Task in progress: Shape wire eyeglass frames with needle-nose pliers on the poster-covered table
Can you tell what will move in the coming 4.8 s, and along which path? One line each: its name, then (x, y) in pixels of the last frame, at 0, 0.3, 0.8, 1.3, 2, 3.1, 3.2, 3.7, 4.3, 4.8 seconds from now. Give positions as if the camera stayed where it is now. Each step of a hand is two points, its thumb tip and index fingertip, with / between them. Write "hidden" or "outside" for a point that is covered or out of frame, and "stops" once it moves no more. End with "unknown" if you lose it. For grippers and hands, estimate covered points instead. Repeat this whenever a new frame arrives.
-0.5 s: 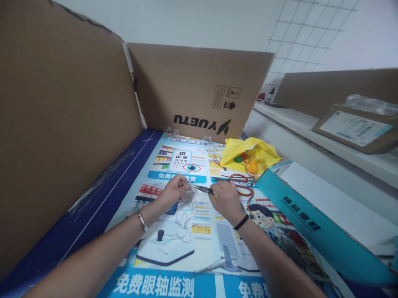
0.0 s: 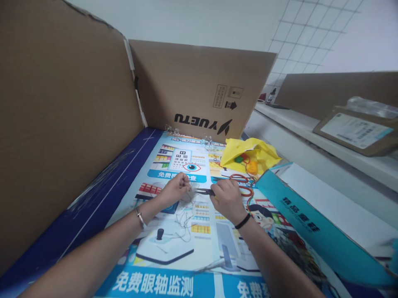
needle-nose pliers: (210, 192) (212, 188) (209, 191) (210, 190) (207, 193) (209, 192) (209, 191) (208, 194) (210, 201) (215, 190)
right hand: (213, 192)/(213, 191) (215, 190)/(216, 188) (207, 192)/(211, 194) (207, 191)/(211, 192) (204, 193)/(208, 195) (208, 193)/(212, 195) (208, 193)/(212, 194) (206, 196)/(211, 200) (209, 207)/(216, 211) (213, 192)/(215, 193)

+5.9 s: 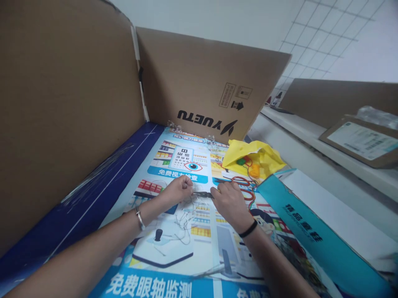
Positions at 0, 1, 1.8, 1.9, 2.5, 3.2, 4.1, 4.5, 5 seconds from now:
left hand: (195, 191)/(191, 187) (193, 188)/(189, 184) (195, 189)/(191, 187) (195, 190)/(191, 187) (194, 189)/(190, 187) (196, 191)/(191, 188) (189, 181)/(184, 179) (187, 179)/(182, 178) (186, 180)/(182, 177)

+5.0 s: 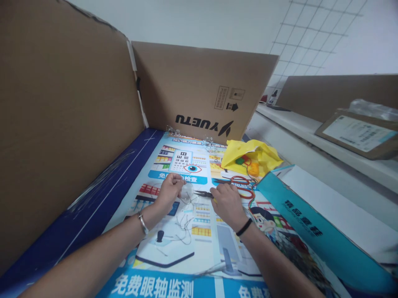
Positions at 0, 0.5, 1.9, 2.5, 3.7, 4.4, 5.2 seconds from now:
needle-nose pliers: (209, 195) (211, 193) (212, 192) (214, 191) (213, 183) (211, 185) (211, 188)
thin silver wire frame: (188, 194) (188, 193) (190, 194) (190, 193) (199, 204) stops
left hand: (185, 181)/(181, 179) (186, 182)/(182, 180) (189, 185)/(185, 183) (187, 185)/(182, 182) (197, 189)/(193, 194) (199, 194)/(196, 197) (199, 195)/(199, 194)
right hand: (214, 197)/(212, 193) (215, 196)/(213, 191) (216, 194)/(215, 191) (211, 192)/(212, 192) (209, 188)/(211, 194) (207, 194)/(207, 196) (205, 194)/(207, 198)

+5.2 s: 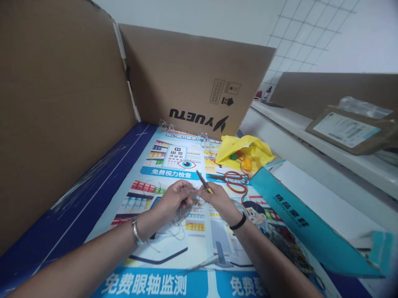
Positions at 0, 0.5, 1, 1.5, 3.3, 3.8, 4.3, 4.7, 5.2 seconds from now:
thin silver wire frame: (193, 197) (191, 195) (189, 197) (188, 195) (190, 191) (191, 189) (192, 189) (191, 189) (188, 189)
right hand: (199, 190)/(201, 193) (209, 189)/(211, 184) (212, 190)/(212, 191) (211, 190)/(212, 191) (211, 189)/(212, 188) stops

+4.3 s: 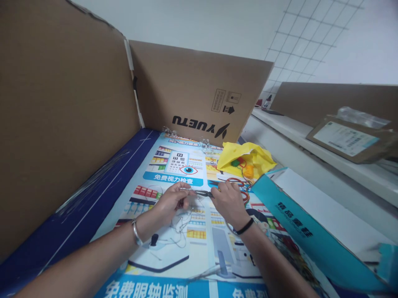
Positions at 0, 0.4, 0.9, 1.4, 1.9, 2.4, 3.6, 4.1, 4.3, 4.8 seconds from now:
thin silver wire frame: (193, 195) (193, 195) (190, 194) (189, 196) (191, 199) (190, 197) (188, 198) (187, 199) (188, 198) (188, 203)
left hand: (190, 192)/(189, 188) (190, 193)/(190, 188) (190, 190)/(189, 187) (191, 196)/(192, 193) (192, 195)/(192, 192) (192, 189)/(192, 187) (189, 193)/(187, 195) (190, 192)/(190, 195) (190, 192)/(190, 195) (190, 197)/(189, 202)
right hand: (213, 193)/(215, 195) (213, 194)/(216, 195) (212, 195)/(215, 194) (213, 195)/(214, 197) (213, 196)/(214, 197) (210, 197)/(213, 198) (213, 198)/(213, 197) (209, 201)/(210, 200) (212, 198)/(212, 198) (212, 197)/(212, 198)

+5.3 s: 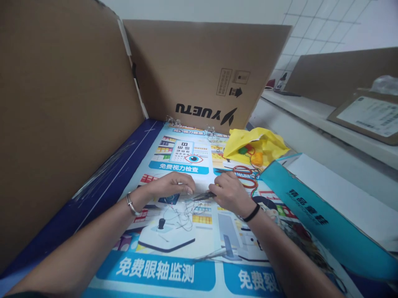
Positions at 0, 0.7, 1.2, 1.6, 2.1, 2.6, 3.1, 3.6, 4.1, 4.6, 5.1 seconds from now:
needle-nose pliers: (208, 195) (208, 194) (208, 190) (208, 190) (209, 189) (211, 186) (209, 190) (211, 183) (205, 198) (208, 195) (213, 197)
thin silver wire frame: (189, 195) (189, 195) (189, 191) (190, 190) (190, 190) (190, 186) (191, 190) (180, 173) (179, 176) (184, 180) (183, 179)
left hand: (193, 191)/(194, 196) (194, 191)/(193, 196) (194, 186)/(193, 191) (194, 184)/(193, 190) (195, 185)/(194, 191) (191, 180)/(190, 186) (193, 184)/(192, 190) (183, 167)/(182, 170) (180, 165)/(181, 168) (185, 169)/(185, 172) (184, 169)/(184, 171)
right hand: (214, 189)/(213, 191) (213, 193)/(214, 194) (214, 191)/(215, 191) (212, 191)/(214, 190) (213, 191)/(215, 190) (214, 187)/(215, 186) (214, 190)/(215, 189) (214, 186)/(215, 184) (213, 197)/(212, 199) (216, 194)/(215, 197) (216, 199)/(221, 199)

